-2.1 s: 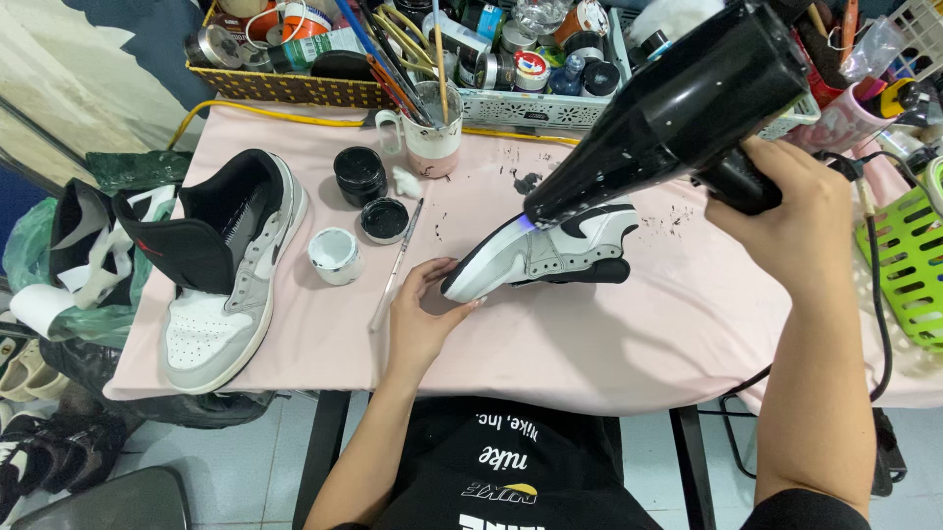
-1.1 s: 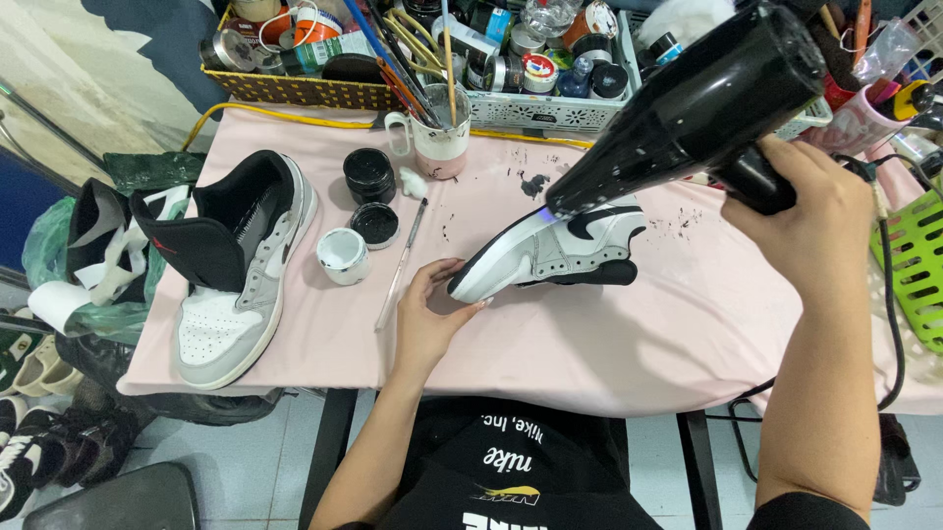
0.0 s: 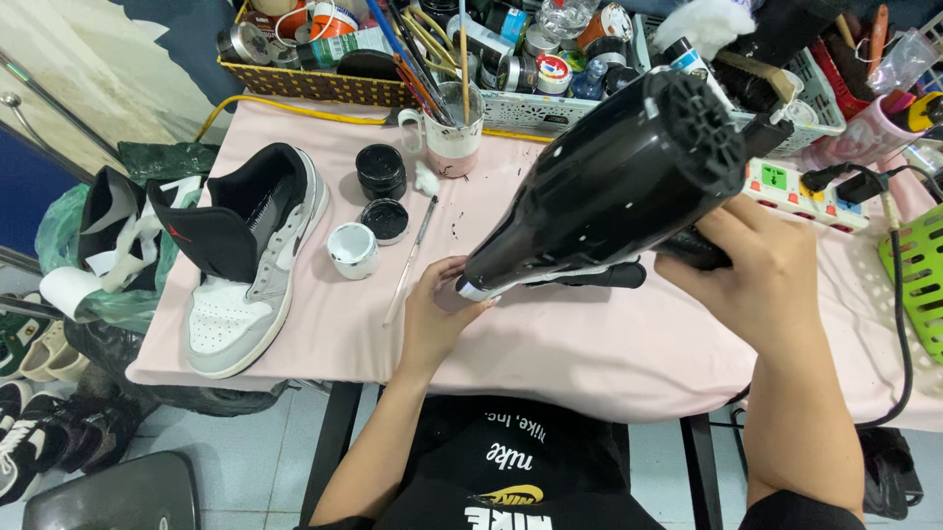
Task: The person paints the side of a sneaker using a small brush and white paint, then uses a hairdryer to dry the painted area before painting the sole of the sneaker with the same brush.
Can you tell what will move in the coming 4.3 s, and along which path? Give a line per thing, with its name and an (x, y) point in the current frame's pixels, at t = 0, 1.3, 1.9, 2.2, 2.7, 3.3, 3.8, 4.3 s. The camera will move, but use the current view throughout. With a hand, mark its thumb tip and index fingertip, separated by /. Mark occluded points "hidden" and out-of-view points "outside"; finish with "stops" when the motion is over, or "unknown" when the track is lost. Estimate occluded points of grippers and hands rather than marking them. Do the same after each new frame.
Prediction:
black hairdryer: (619, 180) (671, 153) (706, 124) (639, 169) (751, 108) (735, 121) (636, 171) (727, 130)
grey and white sneaker with black swoosh: (557, 277) (556, 259) (556, 254) (560, 268) (555, 250) (554, 253) (559, 271) (553, 251)
right hand: (664, 251)/(677, 207) (701, 231)/(729, 187) (730, 213)/(761, 169) (675, 241)/(692, 193) (766, 211)/(804, 165) (748, 216)/(780, 170) (676, 243)/(691, 194) (748, 220)/(784, 177)

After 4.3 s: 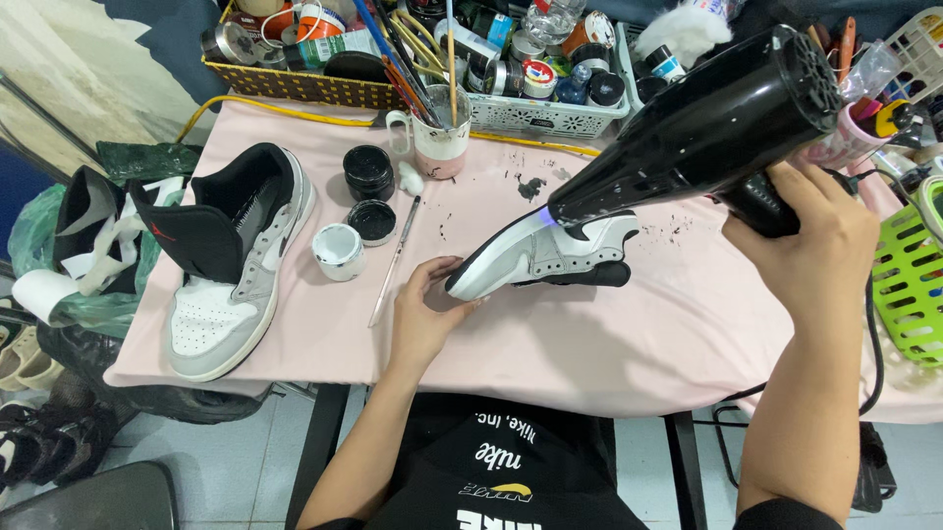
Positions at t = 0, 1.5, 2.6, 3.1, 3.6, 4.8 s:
black hairdryer: (710, 130) (729, 136) (623, 168) (684, 144) (630, 172) (816, 187)
right hand: (732, 217)/(766, 174) (743, 232)/(780, 183) (658, 247)/(676, 186) (698, 235)/(732, 195) (663, 247)/(684, 195) (784, 254)/(813, 252)

